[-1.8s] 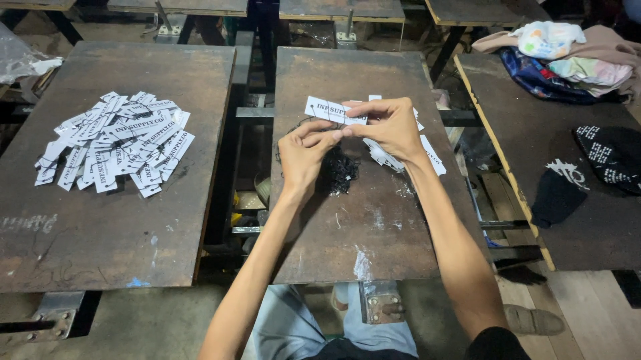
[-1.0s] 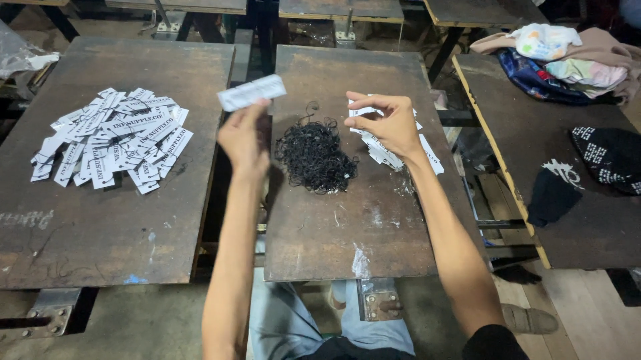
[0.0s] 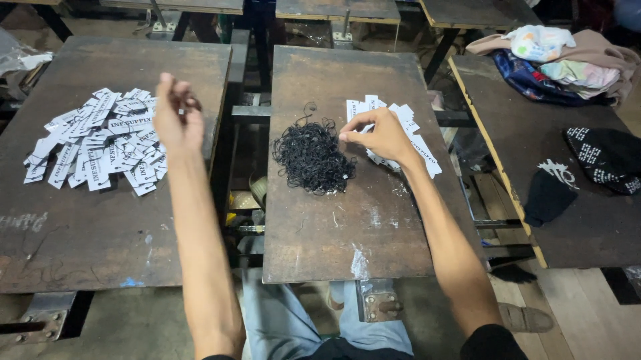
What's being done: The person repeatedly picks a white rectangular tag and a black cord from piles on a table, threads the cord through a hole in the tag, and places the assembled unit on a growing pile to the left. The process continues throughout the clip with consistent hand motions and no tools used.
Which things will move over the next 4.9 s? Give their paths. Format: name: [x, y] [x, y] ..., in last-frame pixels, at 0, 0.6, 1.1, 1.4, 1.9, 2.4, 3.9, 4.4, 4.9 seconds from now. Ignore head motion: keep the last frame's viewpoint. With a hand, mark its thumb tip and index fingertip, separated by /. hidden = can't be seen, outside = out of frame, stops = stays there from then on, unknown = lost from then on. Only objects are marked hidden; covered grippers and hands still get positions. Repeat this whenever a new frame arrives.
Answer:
thin black cord: hidden hidden hidden hidden [329, 126] [330, 125] [390, 79] [382, 82] [329, 128]
left hand: [164, 74]/[171, 82] [308, 111]/[307, 111] [301, 124]/[302, 123] [311, 124]/[309, 119] [322, 130]/[325, 121] [319, 123]/[320, 116] [325, 137]/[330, 129] [306, 133]/[306, 114] [321, 120]/[323, 116]
right hand: [343, 138]/[341, 133] [335, 139]/[332, 135] [323, 145]/[322, 142] [331, 126]/[330, 121] [335, 127]/[338, 114] [337, 124]/[335, 123] [397, 79]/[393, 79] [388, 81]/[385, 79] [330, 133]/[329, 133]

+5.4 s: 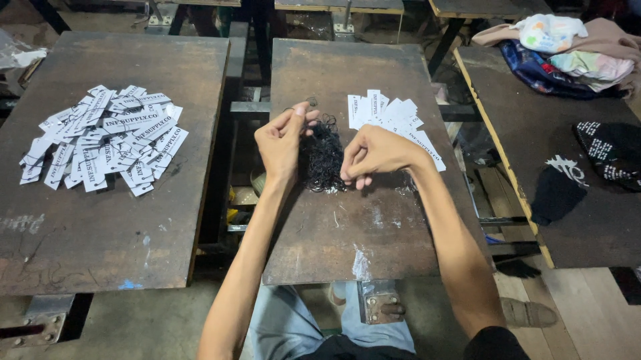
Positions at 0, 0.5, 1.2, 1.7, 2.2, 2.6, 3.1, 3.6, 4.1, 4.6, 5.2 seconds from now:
white printed tag: hidden hidden [387, 143] [387, 143] [387, 143] [387, 143] [389, 143] [389, 139] [362, 139] [357, 144] [356, 145]
thin black cord: [324, 145] [317, 145] [335, 126] [331, 127] [328, 129] [328, 130] [328, 130] [329, 130] [330, 133] stops
left hand: [303, 107]/[306, 102] [297, 105]/[299, 96] [332, 125]/[339, 113] [330, 125]/[327, 123] [330, 129]/[330, 123] [328, 130]/[329, 125] [328, 131]/[329, 124] [329, 131]/[329, 125] [330, 134]/[331, 127] [335, 137]/[338, 130] [340, 134]/[339, 129]
right hand: [344, 178]/[340, 176] [342, 183]/[341, 178] [386, 137]/[386, 123] [386, 110]/[385, 101] [369, 131]/[365, 128] [377, 141]/[377, 127] [380, 141]/[377, 127] [378, 135]/[378, 124] [348, 131]/[352, 113] [341, 136]/[344, 122] [338, 137]/[338, 122]

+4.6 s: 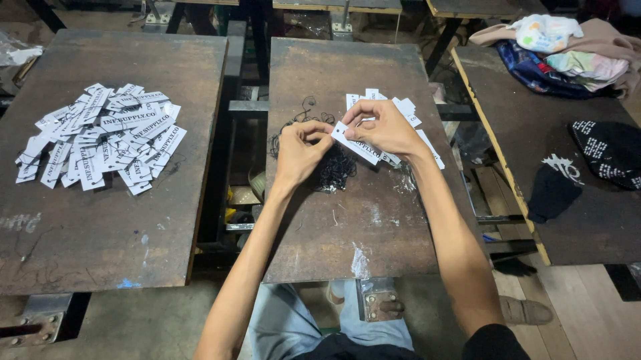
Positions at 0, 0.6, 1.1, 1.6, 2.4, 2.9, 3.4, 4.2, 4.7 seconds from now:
white printed tag: [357, 143] [356, 144] [334, 128] [348, 101] [363, 95] [367, 92] [358, 82] [335, 139] [339, 134]
thin black cord: [330, 136] [333, 134] [308, 110] [309, 102] [319, 102] [333, 106] [337, 102] [308, 133] [312, 132]
left hand: [334, 136]/[337, 129] [340, 134]/[338, 129] [309, 114]/[312, 109] [296, 106]/[299, 96] [302, 108]/[304, 103] [307, 109]/[309, 105] [336, 133]/[331, 119] [308, 118]/[307, 92] [307, 116]/[310, 92]
right hand: [340, 135]/[343, 122] [338, 136]/[338, 122] [347, 146]/[340, 130] [365, 112]/[360, 95] [375, 105]/[374, 90] [378, 103]/[381, 90] [372, 95]/[375, 83] [350, 134]/[345, 123] [355, 135]/[348, 121]

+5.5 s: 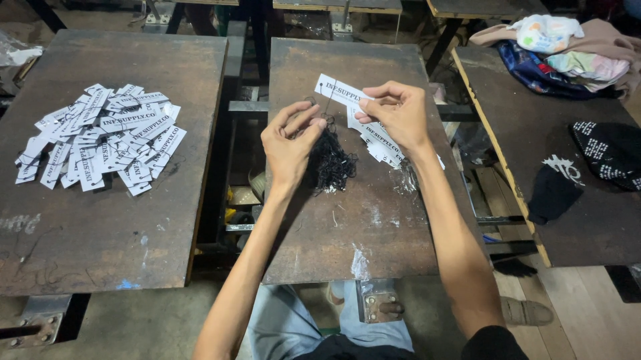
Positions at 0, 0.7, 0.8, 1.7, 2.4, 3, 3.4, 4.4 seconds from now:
white printed tag: [345, 94] [345, 86] [346, 86] [347, 142] [329, 110] [325, 108] [293, 101] [94, 126]
thin black cord: [327, 103] [336, 103] [337, 104] [331, 136] [326, 114] [322, 111] [293, 104] [94, 123]
left hand: [326, 121]/[310, 101] [337, 132]/[330, 120] [340, 135]/[333, 123] [326, 126]/[324, 120] [340, 126]/[335, 123] [340, 125]/[336, 120] [306, 110]/[307, 111] [133, 97]/[146, 105]
right hand: [358, 104]/[362, 93] [363, 96]/[366, 87] [366, 96]/[369, 86] [351, 140]/[347, 128] [347, 117]/[349, 104] [341, 119]/[345, 106] [346, 112]/[349, 99] [366, 107]/[366, 101]

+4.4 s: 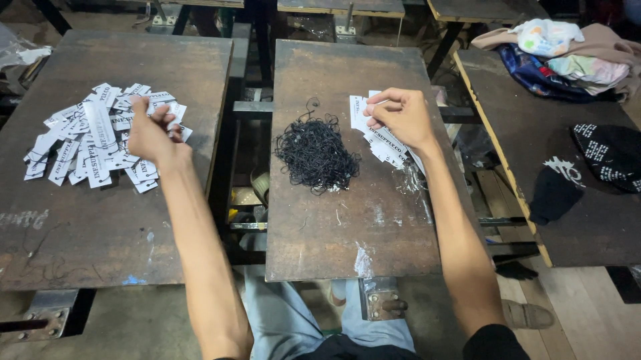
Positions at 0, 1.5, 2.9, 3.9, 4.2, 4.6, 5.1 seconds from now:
thin black cord: hidden [339, 142] [365, 107] [344, 132] [342, 141] [334, 125] [339, 127]
left hand: [138, 97]/[151, 105] [325, 115]/[328, 121] [331, 123]/[328, 116] [342, 118]/[342, 113] [337, 116]/[336, 111] [334, 118]/[333, 111] [342, 121]/[337, 119]
right hand: [367, 108]/[367, 103] [355, 156]/[352, 155] [370, 97]/[369, 91] [346, 142]/[341, 137] [343, 161]/[337, 160] [364, 124]/[361, 116] [376, 144]/[376, 130]

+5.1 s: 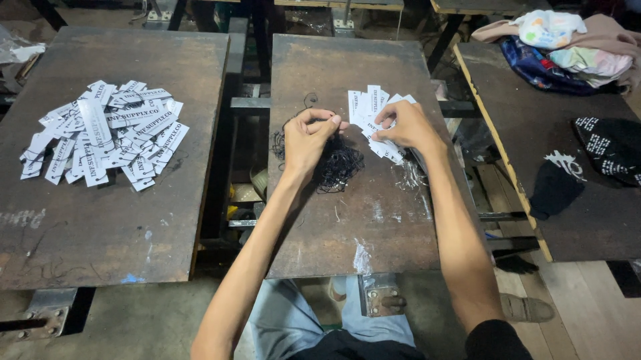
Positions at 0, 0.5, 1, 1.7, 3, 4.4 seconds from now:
white printed tag: [384, 137] [385, 135] [370, 127] [369, 132] [368, 133] [357, 113]
left hand: [341, 118]/[336, 115] [343, 127]/[341, 119] [339, 131]/[341, 121] [342, 130]/[346, 117] [348, 131]/[340, 109] [327, 119]/[289, 84]
right hand: [376, 140]/[376, 126] [377, 139]/[377, 125] [361, 125]/[361, 109] [359, 133]/[358, 117] [358, 136]/[354, 119] [368, 122]/[365, 105]

